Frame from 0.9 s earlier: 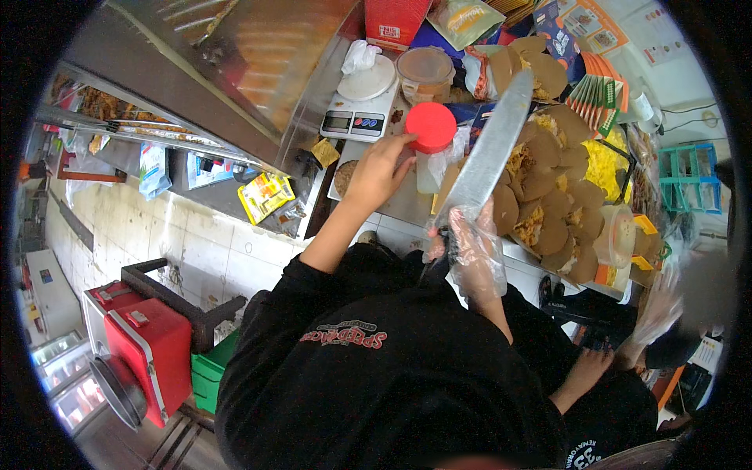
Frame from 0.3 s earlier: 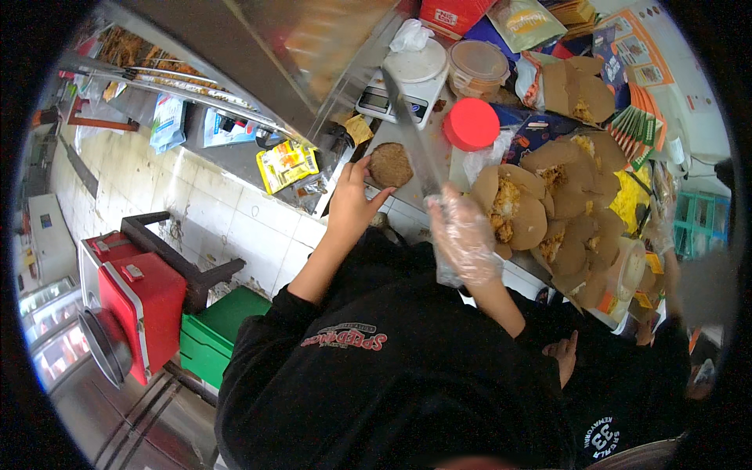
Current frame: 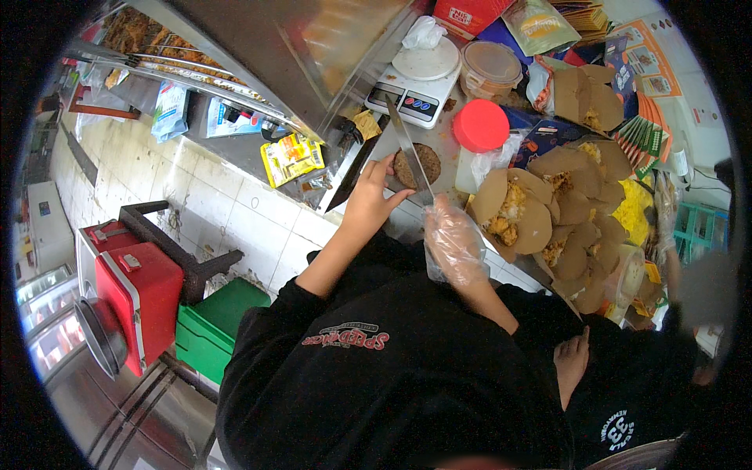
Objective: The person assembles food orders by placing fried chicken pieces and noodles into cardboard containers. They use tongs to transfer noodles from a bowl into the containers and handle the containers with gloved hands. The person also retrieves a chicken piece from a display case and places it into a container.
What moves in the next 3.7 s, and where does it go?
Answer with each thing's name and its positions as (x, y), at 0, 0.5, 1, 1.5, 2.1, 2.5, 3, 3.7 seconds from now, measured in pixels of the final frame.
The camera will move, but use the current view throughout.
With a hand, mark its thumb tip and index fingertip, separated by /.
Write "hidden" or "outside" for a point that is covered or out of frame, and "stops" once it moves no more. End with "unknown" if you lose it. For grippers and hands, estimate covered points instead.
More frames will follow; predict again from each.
large kitchen knife: (415, 167) (416, 170) (412, 161) (431, 169) (426, 183) (427, 181) (422, 168) (517, 193)
left hand: (407, 193)/(391, 157) (386, 159)/(411, 127) (394, 160)/(402, 121) (414, 185)/(406, 141) (414, 198)/(402, 146) (412, 189)/(399, 143) (413, 188)/(399, 143) (431, 186)/(437, 146)
right hand: (428, 214)/(436, 208) (432, 209)/(434, 207) (426, 199)/(434, 198) (439, 216)/(448, 209) (436, 221)/(442, 211) (437, 219)/(444, 212) (435, 215)/(440, 200) (506, 233)/(514, 218)

